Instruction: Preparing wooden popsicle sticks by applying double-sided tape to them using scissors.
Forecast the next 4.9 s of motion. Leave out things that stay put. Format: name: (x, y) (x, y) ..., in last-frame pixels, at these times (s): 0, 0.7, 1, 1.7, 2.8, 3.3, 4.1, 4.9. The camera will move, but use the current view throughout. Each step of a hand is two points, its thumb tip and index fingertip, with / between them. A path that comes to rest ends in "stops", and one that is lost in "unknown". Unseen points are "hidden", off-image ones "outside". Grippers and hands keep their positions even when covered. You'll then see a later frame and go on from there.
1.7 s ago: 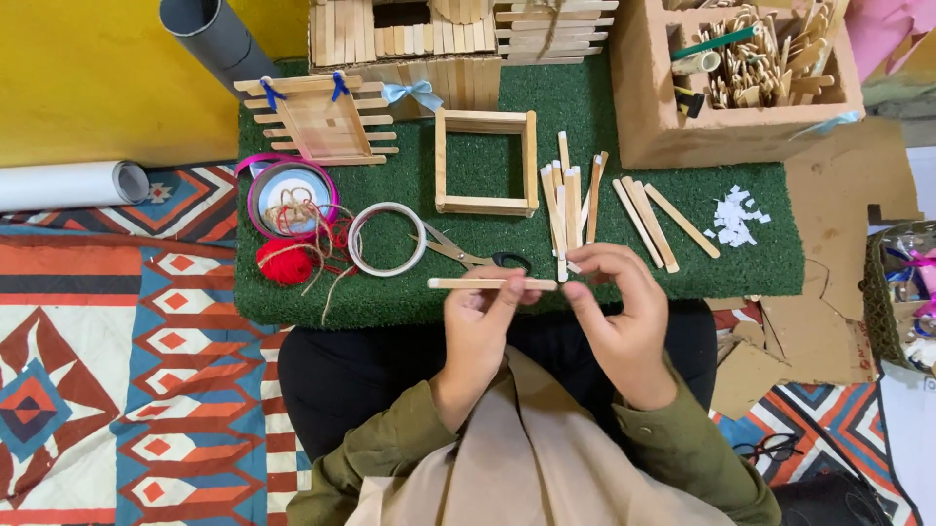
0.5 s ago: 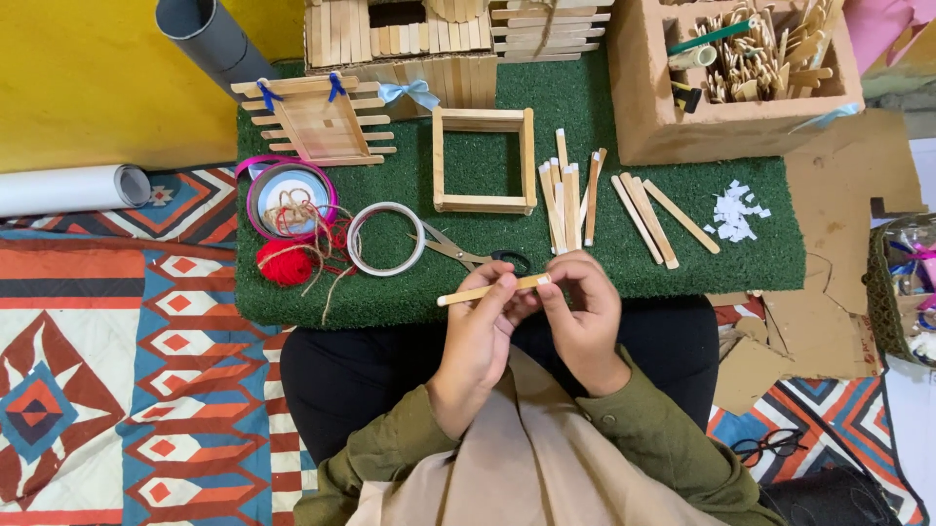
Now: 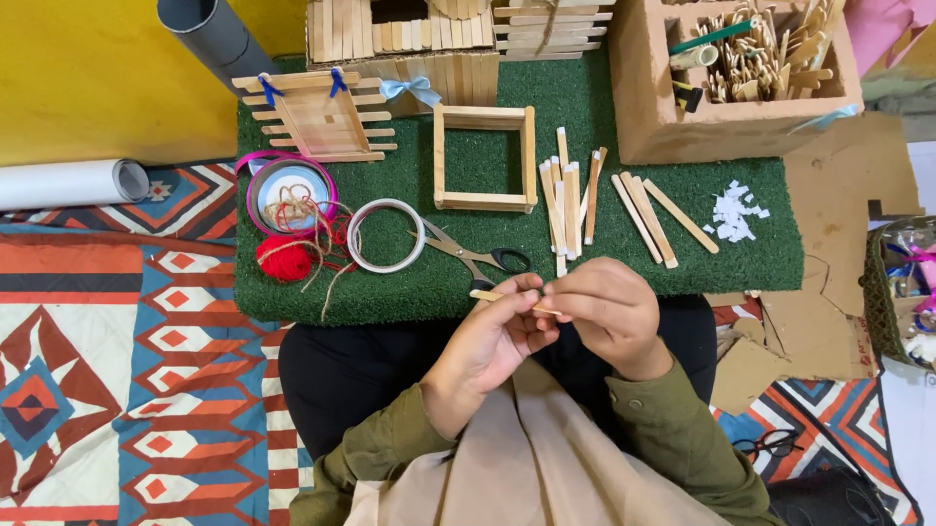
white double-sided tape roll: (386, 237) (383, 236) (386, 233) (404, 234) (451, 261) (456, 266) (429, 280) (396, 236)
black-handled scissors: (468, 256) (468, 256) (465, 259) (537, 270) (497, 266) (503, 274) (453, 260) (458, 259)
wooden popsicle stick: (516, 302) (600, 198) stops
left hand: (530, 292)/(537, 281) (420, 266)/(405, 221) (411, 251)/(413, 215) (413, 260)/(416, 237) (461, 284)/(466, 252) (466, 290)/(473, 267) (427, 282)/(412, 251) (425, 256)/(430, 213)
right hand: (554, 289)/(541, 303) (588, 249)/(600, 233) (498, 283)/(497, 264) (569, 308)/(561, 269) (554, 281)/(524, 248) (562, 289)/(536, 262) (495, 296)/(482, 253) (643, 234)/(659, 214)

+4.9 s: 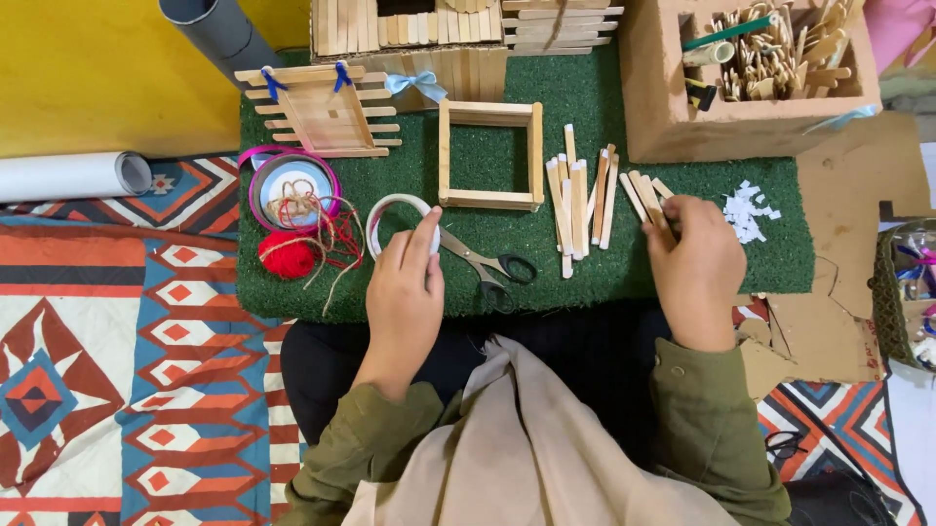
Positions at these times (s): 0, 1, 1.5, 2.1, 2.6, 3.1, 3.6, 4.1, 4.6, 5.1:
white double-sided tape roll: (402, 231) (404, 232) (404, 232) (404, 232) (404, 232) (404, 232) (404, 229) (409, 233) (454, 252) (459, 273)
black-handled scissors: (475, 259) (475, 259) (475, 259) (475, 259) (475, 259) (475, 259) (475, 259) (482, 272) (532, 255) (510, 273)
wooden popsicle stick: (652, 209) (526, 266) (537, 274) (544, 277) (537, 367) (542, 274) (625, 224) stops
left hand: (431, 252)/(437, 208) (525, 260)/(534, 267) (535, 283)/(542, 285) (537, 284)/(542, 290) (555, 328)/(558, 344) (530, 276)/(531, 247) (430, 251)/(430, 213) (421, 254)/(420, 224) (449, 269)/(447, 249) (462, 290)/(461, 257)
right hand: (651, 232)/(669, 212) (539, 297)/(561, 283) (548, 262)/(544, 273) (549, 260)/(549, 275) (566, 312)/(551, 315) (548, 299)/(546, 288) (626, 238)/(642, 208) (522, 307)/(511, 270) (558, 297)/(541, 243) (558, 307)/(531, 264)

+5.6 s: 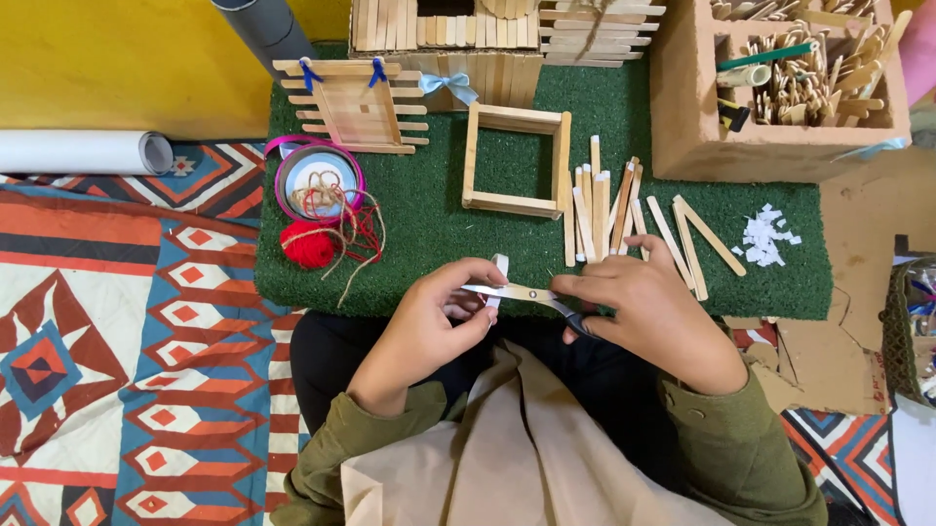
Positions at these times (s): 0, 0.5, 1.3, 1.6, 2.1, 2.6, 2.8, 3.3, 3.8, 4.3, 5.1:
white double-sided tape roll: (496, 285) (417, 262) (510, 318) (525, 328) (433, 233) (440, 237) stops
black-handled scissors: (534, 295) (508, 274) (485, 259) stops
wooden popsicle stick: (641, 231) (641, 231) (641, 231) (641, 231) (657, 250) (540, 286) (528, 288) (538, 321) (549, 326) (545, 318) (554, 315)
left hand: (494, 311)/(501, 278) (419, 278)/(407, 245) (505, 334)/(513, 289) (517, 341)/(528, 295) (455, 254)/(457, 205) (577, 308)/(568, 277) (548, 289)/(551, 281) (562, 309)/(560, 306) (567, 312)/(569, 310) (553, 312)/(554, 312) (557, 310)/(559, 309)
right hand: (587, 321)/(555, 284) (530, 317)/(536, 285) (515, 290)/(522, 276) (535, 298)/(538, 295) (661, 290)/(678, 261) (589, 302)/(591, 301) (618, 306)/(624, 299) (592, 291)/(583, 302) (595, 290)/(584, 303) (582, 289)/(576, 305) (580, 315)/(590, 308)

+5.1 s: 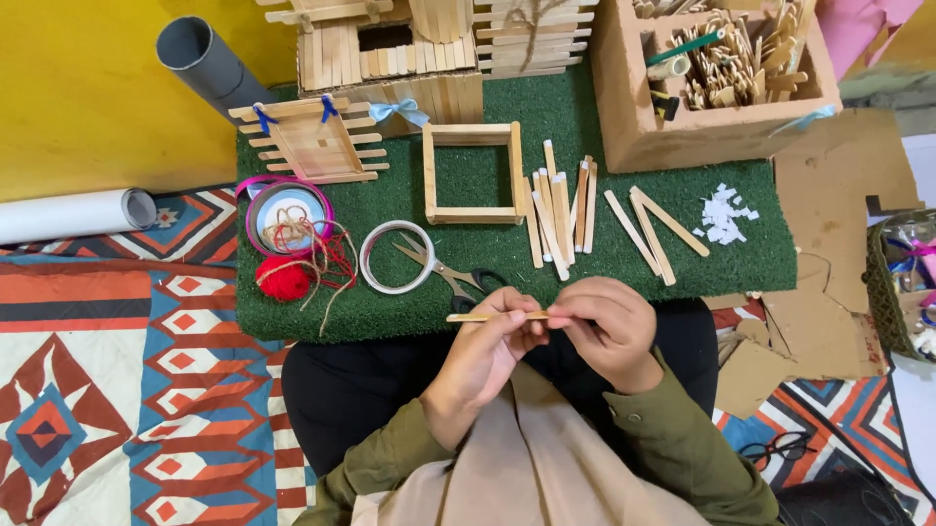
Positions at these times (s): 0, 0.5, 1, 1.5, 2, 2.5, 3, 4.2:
white double-sided tape roll: (396, 257) (388, 256) (383, 252) (405, 265) (419, 279) (432, 287) (349, 265) (403, 258)
black-handled scissors: (446, 272) (446, 272) (434, 275) (537, 301) (482, 273) (480, 285) (469, 267) (444, 269)
wooden popsicle stick: (502, 317) (580, 213) stops
left hand: (521, 311)/(524, 310) (428, 277)/(413, 238) (403, 264)/(387, 236) (410, 278)/(400, 255) (433, 289)/(430, 264) (449, 305)/(452, 281) (370, 285)/(363, 268) (434, 279)/(427, 236)
right hand: (539, 314)/(548, 305) (566, 250)/(578, 241) (461, 306)/(457, 273) (570, 337)/(548, 294) (532, 306)/(507, 264) (539, 298)/(507, 277) (497, 307)/(494, 266) (639, 218)/(653, 200)

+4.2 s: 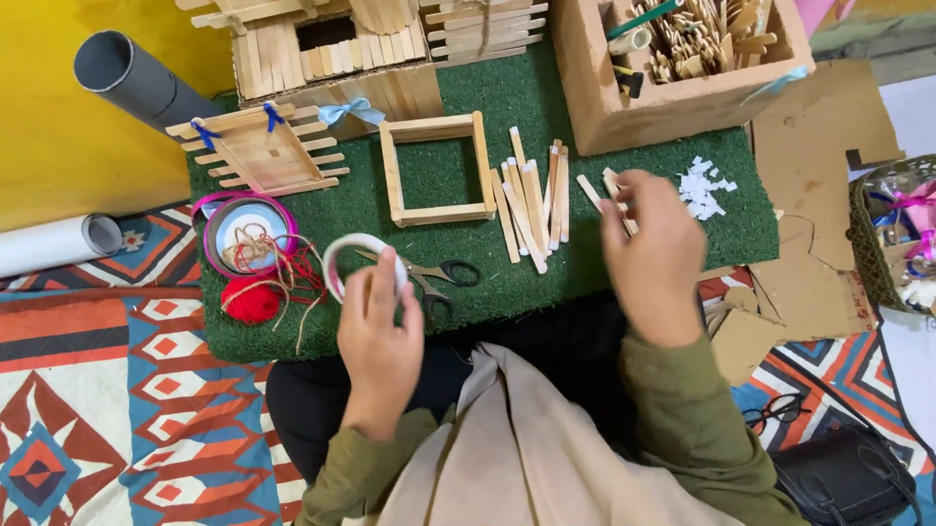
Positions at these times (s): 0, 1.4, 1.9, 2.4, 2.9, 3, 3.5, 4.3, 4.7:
white double-sided tape roll: (364, 270) (348, 270) (348, 270) (348, 270) (348, 270) (349, 268) (337, 268) (360, 279) (383, 282)
black-handled scissors: (421, 272) (421, 272) (421, 272) (421, 272) (421, 272) (421, 272) (412, 275) (452, 267) (447, 282)
wooden popsicle stick: (622, 207) (495, 305) (494, 341) (513, 371) (563, 234) (571, 229) (552, 224) stops
left hand: (403, 286)/(387, 244) (504, 302)/(505, 314) (510, 316)/(518, 331) (524, 344)/(532, 351) (413, 274)/(380, 231) (398, 285)/(381, 243) (364, 280)/(349, 248) (385, 291)/(373, 268) (407, 307)/(405, 279)
right hand: (606, 203)/(619, 184) (522, 282)/(521, 287) (517, 288)/(524, 286) (551, 322)/(492, 287) (566, 263)/(587, 228) (583, 254)/(597, 239) (439, 311)/(434, 282) (487, 298)/(454, 257) (497, 303)/(456, 270)

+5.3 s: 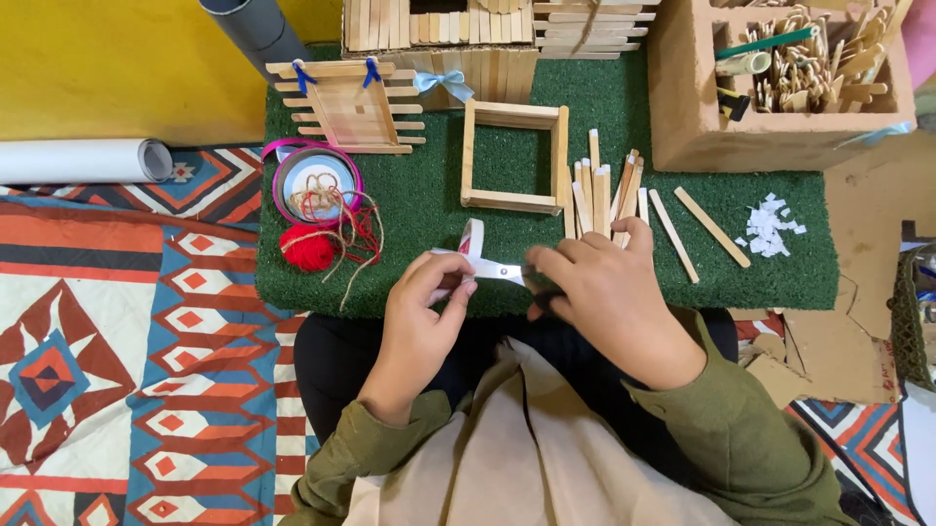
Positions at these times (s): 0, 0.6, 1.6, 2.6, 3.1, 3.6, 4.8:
white double-sided tape roll: (469, 251) (441, 239) (548, 331) (442, 233) stops
black-handled scissors: (505, 272) (480, 253) (492, 252) stops
wooden popsicle stick: (643, 212) (643, 212) (643, 212) (575, 286) (533, 296) (579, 313) (587, 304)
left hand: (473, 283)/(476, 269) (450, 271)/(428, 238) (541, 354)/(540, 292) (579, 321)/(567, 260) (560, 294)/(566, 284) (570, 323)/(577, 300) (580, 304)/(588, 310)
right hand: (557, 297)/(536, 259) (513, 283)/(500, 248) (540, 293)/(554, 290) (613, 310)/(647, 276) (592, 301)/(619, 298) (594, 310)/(603, 305) (583, 298)/(585, 307)

